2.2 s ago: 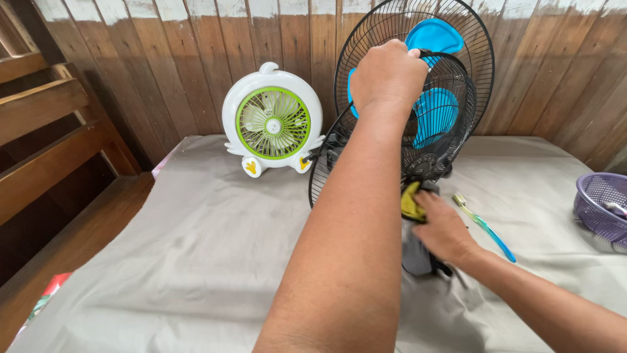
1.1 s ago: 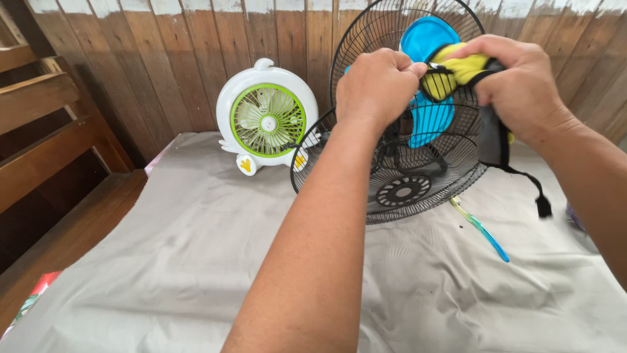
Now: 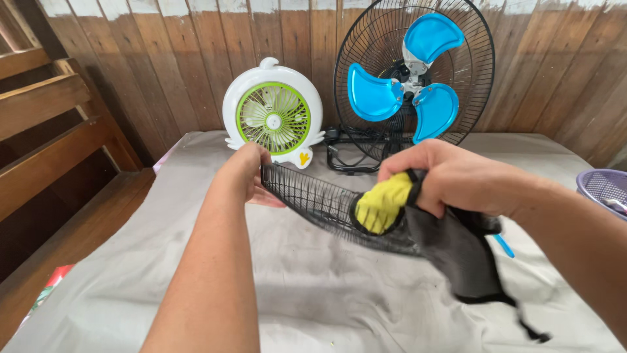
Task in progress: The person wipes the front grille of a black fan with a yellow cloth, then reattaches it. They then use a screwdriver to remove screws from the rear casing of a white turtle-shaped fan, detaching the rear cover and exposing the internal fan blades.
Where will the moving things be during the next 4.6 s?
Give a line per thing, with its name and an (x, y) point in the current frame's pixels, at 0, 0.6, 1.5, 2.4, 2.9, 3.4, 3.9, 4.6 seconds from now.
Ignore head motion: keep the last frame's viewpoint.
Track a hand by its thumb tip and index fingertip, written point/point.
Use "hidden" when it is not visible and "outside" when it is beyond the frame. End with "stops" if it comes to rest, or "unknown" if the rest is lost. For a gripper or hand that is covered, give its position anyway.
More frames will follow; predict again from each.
black wire front fan grille: (338, 208) (368, 244) (377, 243) stops
yellow and gray cloth: (426, 224) (433, 223) (374, 222) (384, 246) (387, 252) (391, 268) (386, 249) (376, 261)
left hand: (270, 158)/(269, 168) (311, 209)/(298, 183) (375, 275)/(340, 216) (375, 275)/(339, 216) stops
right hand: (440, 203)/(393, 189) (426, 201)/(432, 185) (374, 240)/(370, 217) (380, 237)/(359, 228) (384, 247)/(371, 251) (375, 242)/(359, 242) (380, 239)/(365, 228) (388, 275)/(392, 264)

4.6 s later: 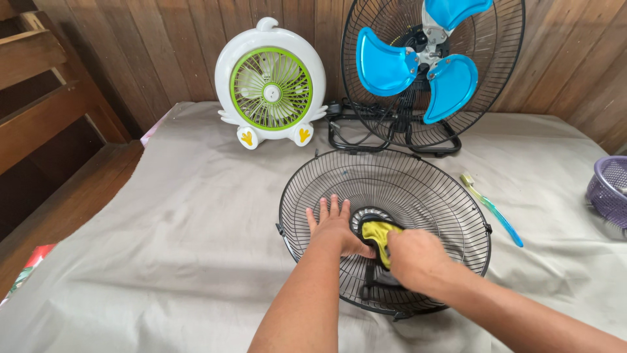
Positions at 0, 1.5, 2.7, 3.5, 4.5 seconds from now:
black wire front fan grille: (380, 227) (385, 224) (361, 229) (245, 220) (245, 220)
yellow and gray cloth: (382, 243) (335, 207) (478, 193) (459, 160) (465, 113)
left hand: (376, 260)/(343, 200) (369, 228)/(354, 213) (274, 198)/(269, 209) (383, 147)/(395, 127) (401, 164)/(402, 139)
right hand: (394, 258)/(398, 247) (384, 240)/(405, 204) (474, 179)/(476, 181) (456, 139)/(460, 135) (473, 117)/(456, 110)

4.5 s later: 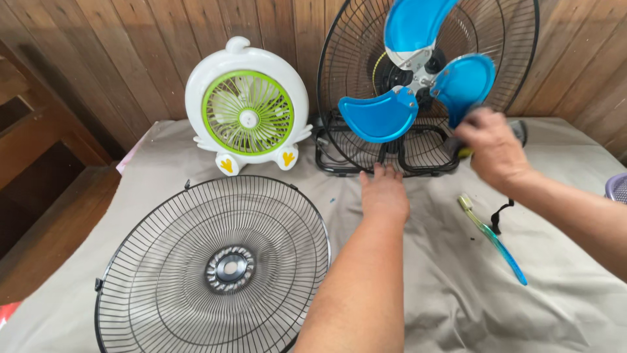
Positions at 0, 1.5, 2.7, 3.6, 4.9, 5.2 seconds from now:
black wire front fan grille: (220, 268) (220, 268) (220, 268) (220, 268) (287, 259) (292, 239)
yellow and gray cloth: (468, 143) (489, 140) (427, 196) (493, 222) (556, 292) (556, 292)
black fan with blue blades: (421, 82) (424, 96) (418, 87) (433, 104) stops
left hand: (398, 200)/(397, 169) (334, 134)/(336, 99) (327, 105)/(319, 102) (318, 200)/(314, 195) (421, 265)/(420, 257) (433, 215)/(426, 203)
right hand: (477, 147)/(457, 139) (500, 121)/(529, 113) (410, 180)/(409, 161) (503, 216)/(499, 194) (403, 255)/(420, 177) (412, 232)/(413, 178)

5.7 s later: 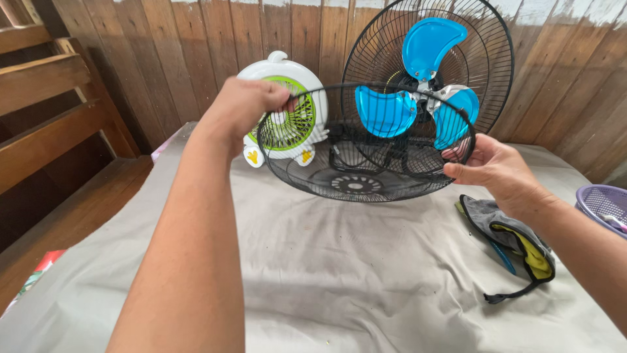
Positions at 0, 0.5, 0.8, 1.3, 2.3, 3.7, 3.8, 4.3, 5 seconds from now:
black wire front fan grille: (364, 152) (364, 144) (351, 136) (397, 124) (434, 102) (428, 103) stops
white and green animal-shaped fan: (282, 116) (282, 116) (282, 116) (282, 116) (282, 116) (279, 123) (278, 121) (290, 120) (259, 136)
left hand: (285, 94)/(289, 103) (296, 56)/(302, 67) (259, 69)/(272, 90) (286, 99)/(294, 107) (373, 102)/(326, 92) (277, 157)/(247, 159) (279, 155)/(255, 155) (286, 149)/(273, 156) (253, 182)/(252, 187)
right hand: (447, 168)/(449, 152) (458, 136)/(457, 137) (437, 134)/(435, 138) (458, 165)/(465, 156) (486, 128)/(492, 141) (396, 237)/(408, 214) stops

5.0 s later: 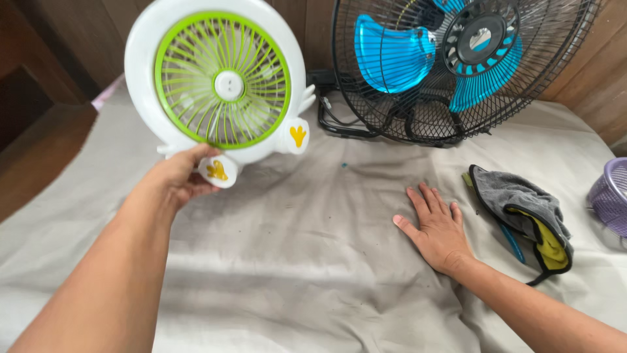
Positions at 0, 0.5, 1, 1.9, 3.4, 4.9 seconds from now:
black wire front fan grille: (470, 44) (470, 44) (470, 44) (463, 62) (534, 81) (534, 81)
yellow and gray cloth: (522, 214) (522, 214) (522, 214) (522, 214) (522, 214) (563, 203)
black fan with blue blades: (446, 47) (446, 47) (446, 47) (448, 56) (483, 72) (483, 72)
white and green animal-shaped fan: (223, 84) (290, 147) (279, 153) (289, 163) (398, 229) (382, 255)
left hand: (216, 150)/(217, 155) (244, 216)/(229, 200) (240, 233)/(229, 218) (249, 244)/(242, 223) (312, 272)/(318, 225) (429, 271)/(433, 192)
right hand: (397, 221)/(412, 189) (440, 161)/(403, 178) (444, 195)/(450, 175) (462, 92)/(443, 89) (477, 197)/(443, 195) (589, 180)/(611, 184)

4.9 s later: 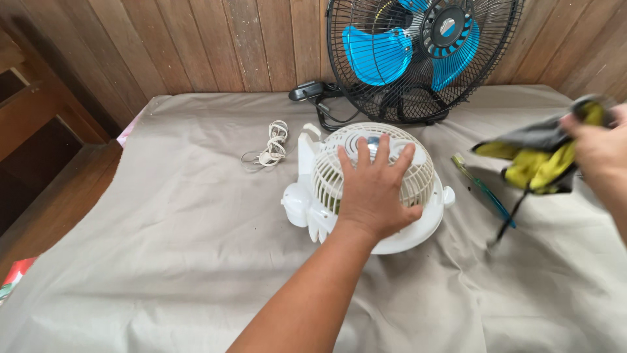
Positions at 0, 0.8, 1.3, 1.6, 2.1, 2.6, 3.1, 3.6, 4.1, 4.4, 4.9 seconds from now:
yellow and gray cloth: (537, 155) (475, 169) (481, 176) (471, 193) (539, 116) (480, 174) (499, 161) stops
black screwdriver: hidden hidden hidden hidden hidden hidden hidden hidden (527, 152) (472, 172) (460, 164)
left hand: (418, 210)/(410, 144) (433, 179)/(410, 134) (434, 180)/(414, 136) (433, 179)/(413, 136) (430, 179)/(407, 133) (432, 179)/(411, 134) (429, 176)/(406, 132) stops
right hand: (550, 130)/(571, 131) (438, 194)/(442, 183) (441, 183)/(437, 168) (443, 201)/(448, 200) (541, 91)/(531, 93) (442, 204)/(448, 201) (537, 125)/(533, 127) (531, 119)/(528, 120) (526, 151)/(526, 149) (478, 167)/(483, 164) (457, 156)/(469, 156)

